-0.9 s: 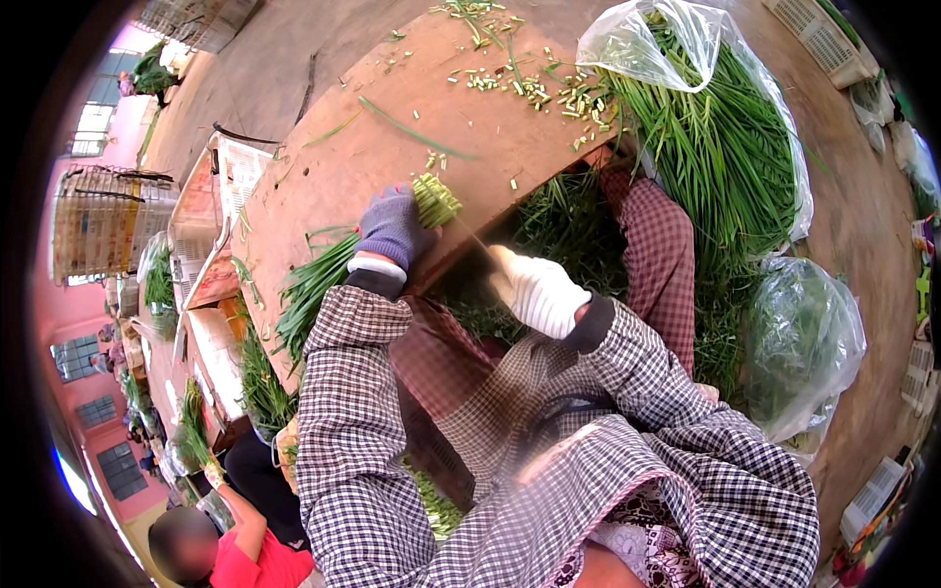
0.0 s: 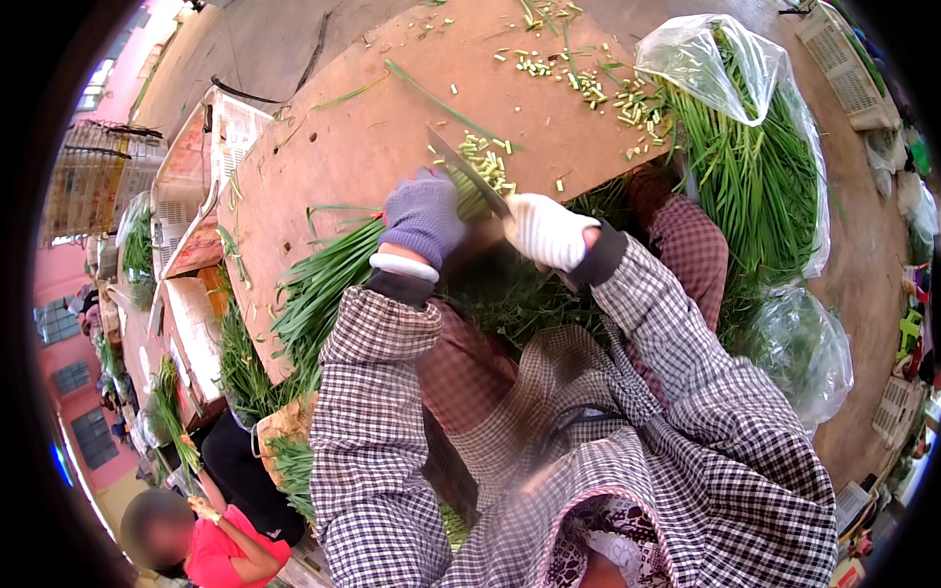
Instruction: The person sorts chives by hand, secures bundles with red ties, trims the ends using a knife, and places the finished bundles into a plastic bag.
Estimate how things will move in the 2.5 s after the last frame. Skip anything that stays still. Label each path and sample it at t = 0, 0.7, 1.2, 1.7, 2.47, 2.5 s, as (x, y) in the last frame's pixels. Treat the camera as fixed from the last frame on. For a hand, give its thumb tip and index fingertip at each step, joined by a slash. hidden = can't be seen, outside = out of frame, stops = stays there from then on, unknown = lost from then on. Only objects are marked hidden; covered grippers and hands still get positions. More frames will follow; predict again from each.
chive bundle with red tie: (394, 240) (394, 236) (388, 252) (403, 278) (439, 374) (440, 375)
steel cleaver: (478, 181) (466, 186) (567, 93) (549, 79) stops
left hand: (449, 215)/(432, 184) (461, 219)/(432, 181) (441, 271)/(384, 202) (422, 318)/(366, 234) (461, 396)/(412, 341) (461, 397)/(410, 343)
right hand: (521, 246)/(522, 233) (496, 216)/(505, 217) (589, 101)/(591, 96) (546, 115)/(522, 115) (579, 279)/(576, 277) (576, 277)/(570, 275)

